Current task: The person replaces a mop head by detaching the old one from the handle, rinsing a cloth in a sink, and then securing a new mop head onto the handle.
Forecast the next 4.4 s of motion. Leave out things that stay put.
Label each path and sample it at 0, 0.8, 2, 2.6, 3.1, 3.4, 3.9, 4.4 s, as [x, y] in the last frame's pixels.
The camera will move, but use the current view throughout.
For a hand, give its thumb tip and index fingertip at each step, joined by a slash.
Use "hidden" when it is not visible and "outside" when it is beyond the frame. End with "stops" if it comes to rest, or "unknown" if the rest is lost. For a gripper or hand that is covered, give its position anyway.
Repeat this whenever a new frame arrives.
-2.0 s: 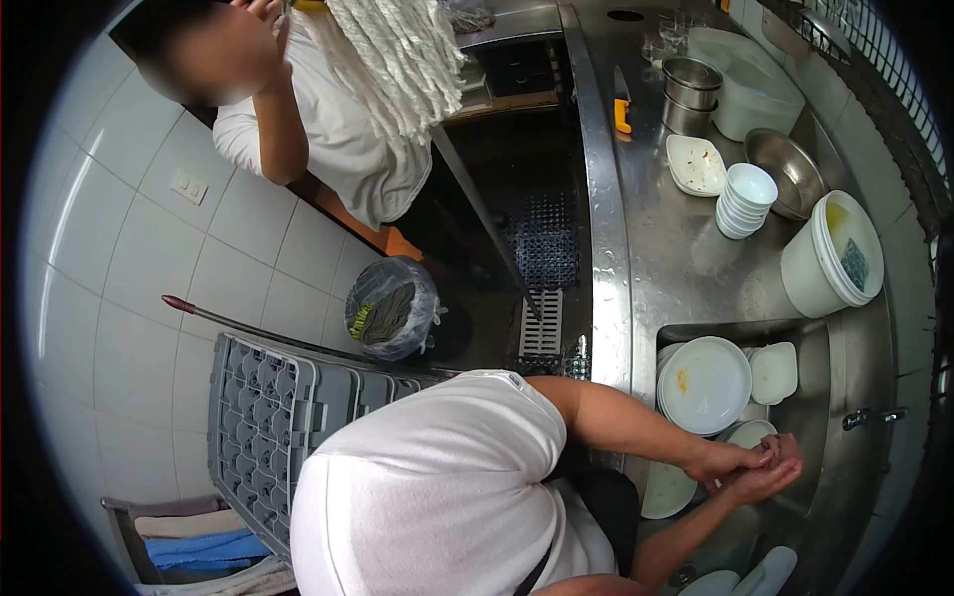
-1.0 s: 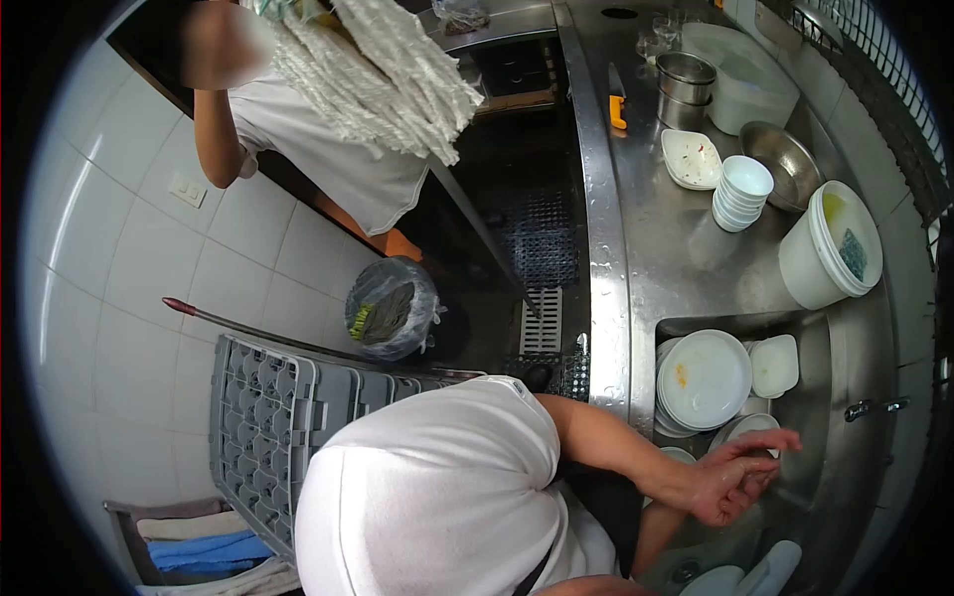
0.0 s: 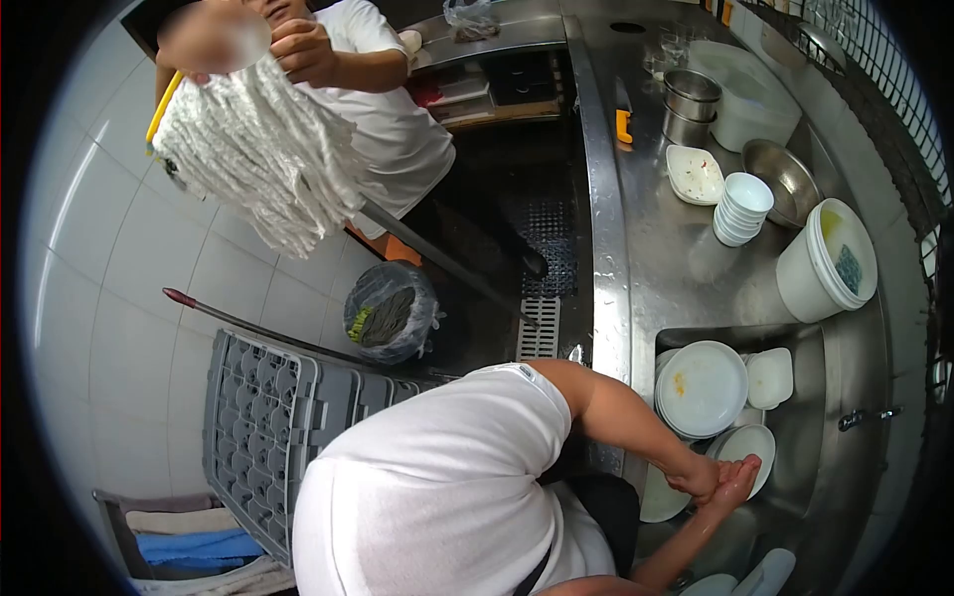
left hand: [693, 503]/[692, 499] [709, 496]/[713, 483] [729, 461]/[717, 459] [719, 461]/[719, 456] [720, 467]/[718, 462] [712, 473]/[718, 464] [719, 467]/[722, 460] [717, 471]/[715, 466]
right hand: [757, 459]/[746, 463] [771, 461]/[757, 459] [775, 465]/[766, 456] [775, 470]/[757, 459] [777, 462]/[753, 460] [775, 464]/[751, 461] [780, 458]/[756, 456] [776, 467]/[750, 463]

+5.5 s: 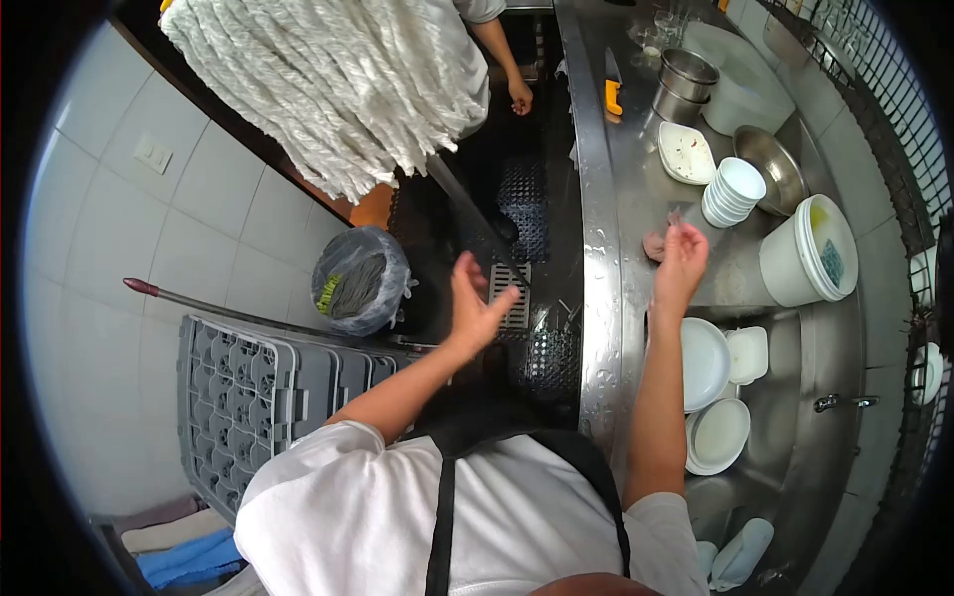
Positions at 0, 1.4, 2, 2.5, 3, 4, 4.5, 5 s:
white string mop with yellow clamp: [328, 77] outside outside outside outside outside outside outside
left hand: [513, 293]/[469, 256] [485, 244]/[532, 175] unknown

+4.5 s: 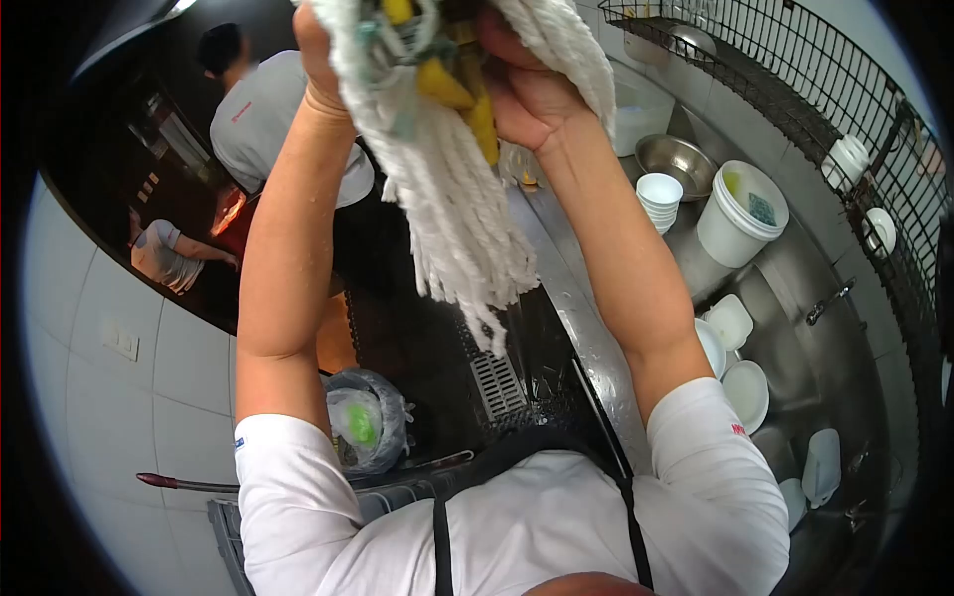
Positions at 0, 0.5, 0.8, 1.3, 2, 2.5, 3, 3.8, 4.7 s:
white string mop with yellow clamp: [444, 134] [451, 141] [454, 138] [459, 134] [504, 104] [502, 114] [519, 112] [505, 113] [510, 110]
left hand: [348, 21]/outside [411, 9]/outside [409, 15]/outside [441, 10]/outside outside outside outside outside outside
right hand: [473, 12]/[433, 2] [466, 19]/[421, 5] [452, 24]/[425, 4] [451, 40]/[429, 35] outside outside/[661, 7] outside [615, 1]/outside [722, 7]/outside

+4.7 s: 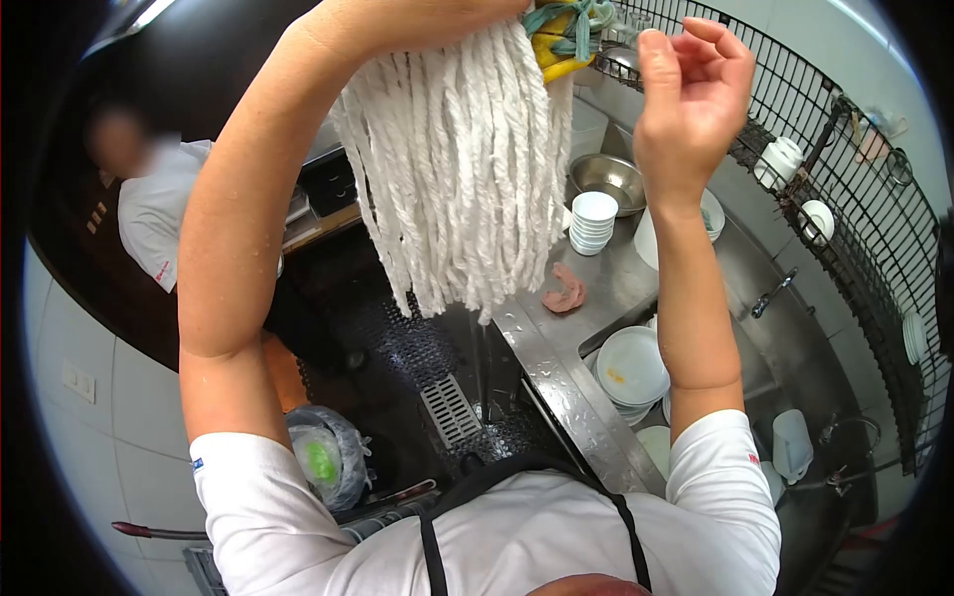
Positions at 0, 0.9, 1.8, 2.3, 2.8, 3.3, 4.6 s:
white string mop with yellow clamp: [455, 142] [469, 166] [470, 170] [471, 170] [466, 169] [442, 154] [446, 151]
left hand: outside outside outside outside outside outside [519, 0]/outside
right hand: [654, 36]/[678, 26] [600, 19]/[605, 35] [597, 14]/[598, 32] [605, 10]/[607, 20] [589, 14]/[595, 27] [640, 10]/[631, 37] outside/[590, 11]

